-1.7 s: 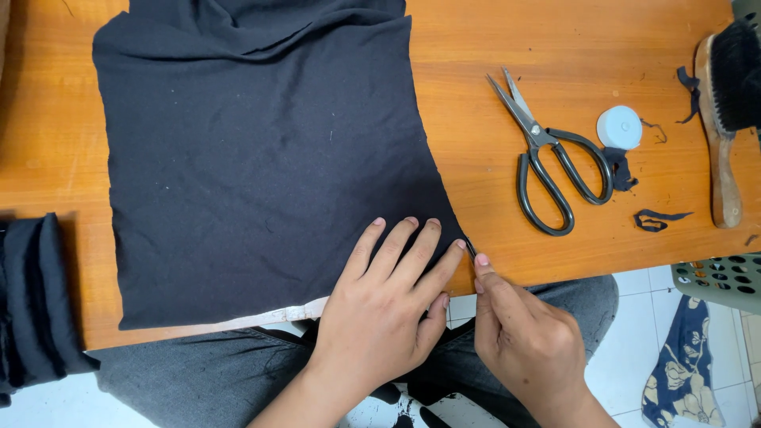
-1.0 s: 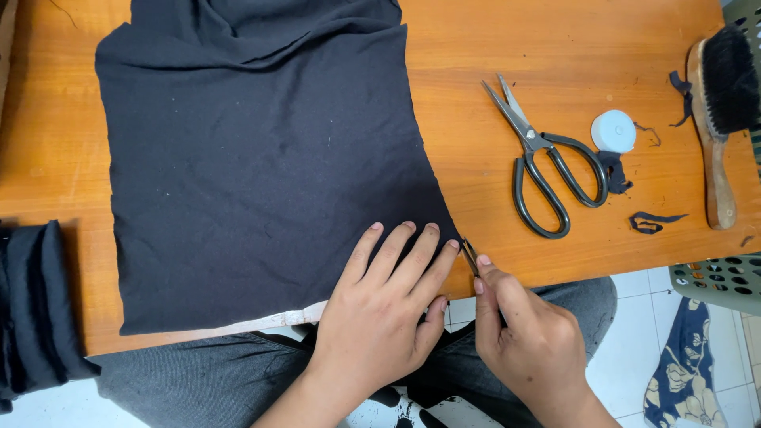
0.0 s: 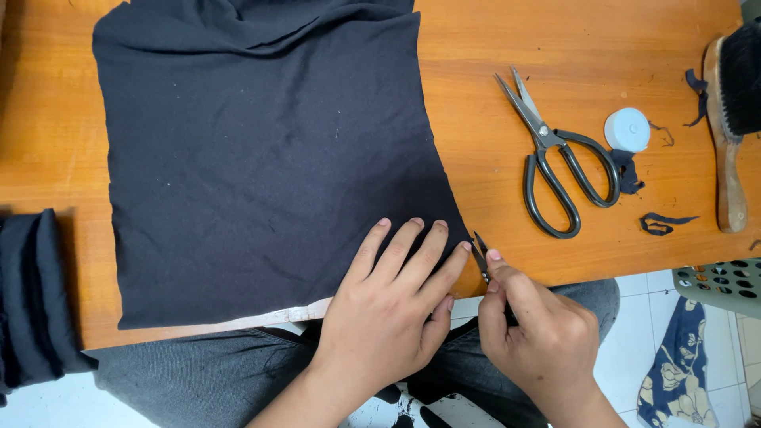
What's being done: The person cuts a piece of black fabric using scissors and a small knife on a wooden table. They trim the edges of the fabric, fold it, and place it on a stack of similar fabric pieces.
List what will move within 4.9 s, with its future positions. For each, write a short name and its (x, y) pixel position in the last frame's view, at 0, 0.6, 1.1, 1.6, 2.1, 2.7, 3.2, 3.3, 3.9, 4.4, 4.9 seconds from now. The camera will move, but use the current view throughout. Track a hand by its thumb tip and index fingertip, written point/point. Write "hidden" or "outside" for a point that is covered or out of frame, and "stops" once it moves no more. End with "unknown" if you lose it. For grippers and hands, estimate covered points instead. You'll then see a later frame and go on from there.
left hand: (449, 297)/(464, 244) (447, 296)/(464, 245) (450, 297)/(466, 247) (454, 298)/(470, 252) (452, 297)/(470, 254) (452, 297)/(471, 254) (454, 297)/(472, 254) (453, 297)/(471, 254) (454, 298)/(473, 256) (452, 297)/(471, 255) (459, 279)/(454, 263)

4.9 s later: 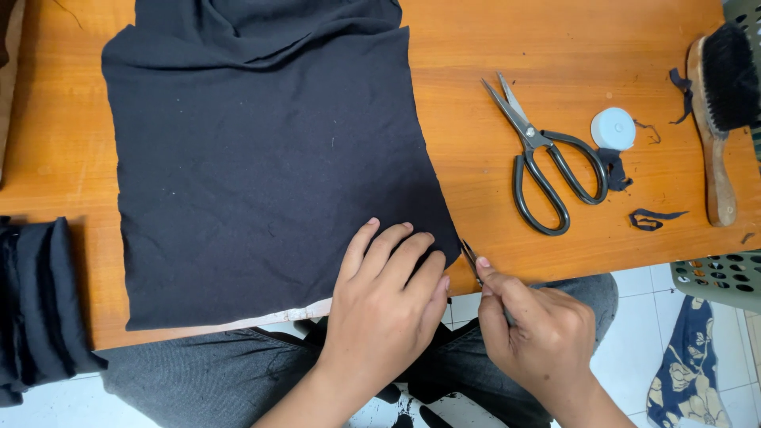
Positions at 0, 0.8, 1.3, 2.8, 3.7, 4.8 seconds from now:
square piece of black fabric: (275, 188) (283, 192) (318, 195) (311, 201) (315, 199) (323, 198)
small thread snips: (477, 270) (491, 281) (520, 334) (468, 373) (462, 368) (465, 367)
left hand: (446, 274)/(441, 258) (454, 269)/(452, 263) (464, 332)/(477, 313) (452, 348)/(440, 344) (456, 344)/(451, 352) (465, 342)/(459, 383)
right hand: (497, 281)/(484, 271) (503, 290)/(505, 258) (530, 331)/(516, 360) (480, 368)/(463, 407) (474, 360)/(457, 397) (479, 362)/(459, 397)

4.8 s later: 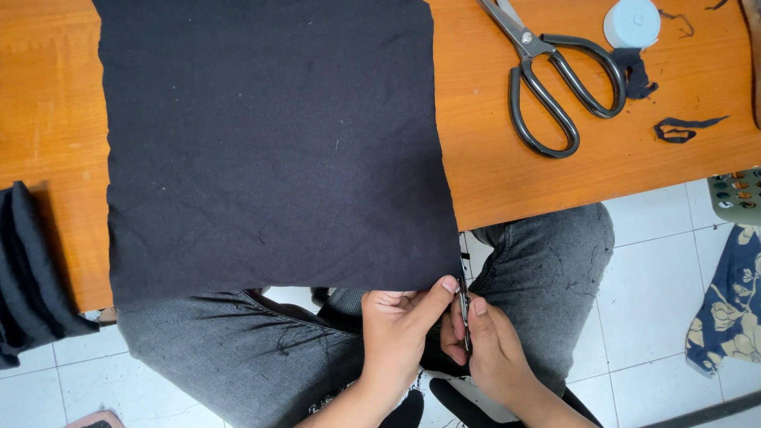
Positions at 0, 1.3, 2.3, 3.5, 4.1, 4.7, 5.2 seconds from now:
right hand: (477, 300)/(459, 338) (479, 306)/(457, 348) (476, 309)/(455, 349) (475, 310)/(458, 350) (475, 315)/(456, 352) (475, 312)/(457, 352) (474, 305)/(457, 350)

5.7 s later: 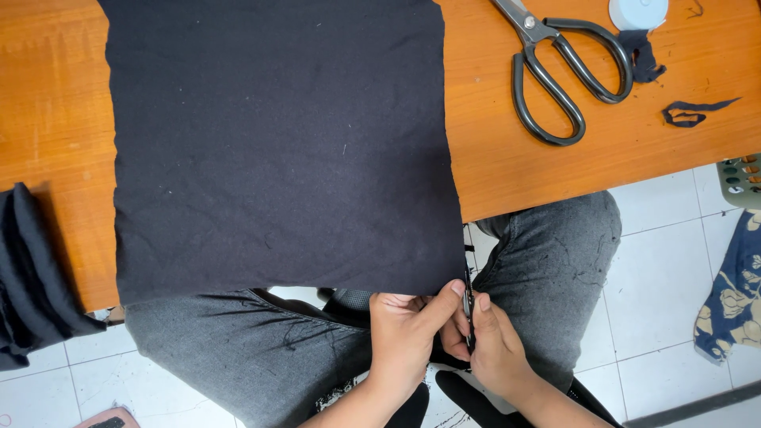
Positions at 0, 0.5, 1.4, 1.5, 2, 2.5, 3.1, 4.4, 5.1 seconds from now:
square piece of black fabric: (283, 126) (282, 127) (283, 126) (282, 126) (284, 127) (283, 127) (283, 127) (293, 151) (299, 154)
left hand: (461, 282)/(459, 313) (461, 281)/(458, 321) (461, 284)/(458, 323) (461, 283)/(458, 325) (461, 286)/(460, 317) (460, 284)/(461, 322) (461, 287)/(459, 322) (471, 293)/(474, 325) (477, 294)/(480, 329)

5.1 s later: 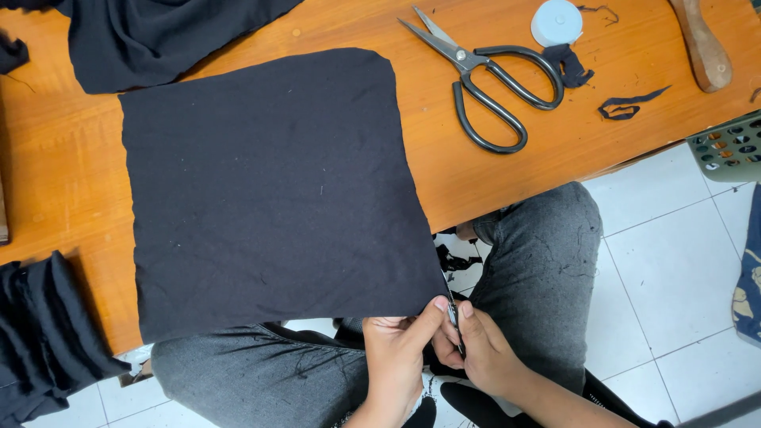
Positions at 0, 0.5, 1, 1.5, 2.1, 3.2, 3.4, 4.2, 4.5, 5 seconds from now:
square piece of black fabric: (274, 196) (273, 197) (273, 196) (274, 197) (274, 197) (275, 197) (278, 199) (237, 184) (203, 173) (205, 203)
small thread snips: (453, 314) (453, 314) (453, 315) (453, 315) (453, 313) (470, 295) (498, 272) (548, 147) (565, 87) (569, 84)
left hand: (445, 297)/(452, 328) (443, 296)/(451, 329) (443, 296)/(448, 326) (444, 298)/(449, 326) (444, 299)/(450, 321) (441, 298)/(444, 320) (443, 302)/(443, 313) (336, 155)/(289, 77) (303, 132)/(234, 49) (407, 326)/(408, 239)
right hand: (462, 305)/(455, 347) (461, 306)/(456, 347) (461, 310)/(452, 350) (459, 308)/(454, 349) (459, 305)/(455, 347) (488, 290)/(465, 326) (478, 284)/(477, 301) (523, 162)/(558, 187) (564, 91)/(592, 113) (505, 107)/(494, 68)

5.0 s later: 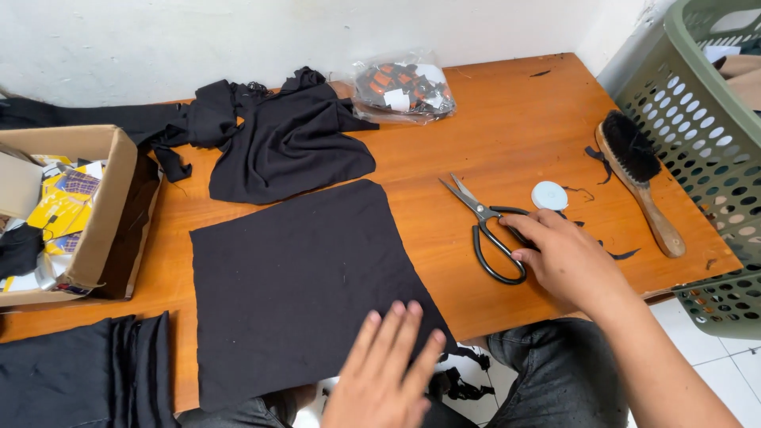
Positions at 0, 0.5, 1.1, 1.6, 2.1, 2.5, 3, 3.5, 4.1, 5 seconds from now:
large black-handled scissors: (491, 222) (510, 248) outside outside outside outside outside stops
left hand: (440, 409)/(444, 338) (415, 371)/(422, 362) (440, 365)/(446, 372) (456, 372)/(444, 368) (455, 367)/(459, 369) (459, 371)/(455, 375) (457, 370)/(452, 380) stops
right hand: (514, 252)/(506, 225) (523, 295)/(496, 254) outside outside/(473, 425) outside/(471, 422) outside/(472, 423) outside outside outside outside

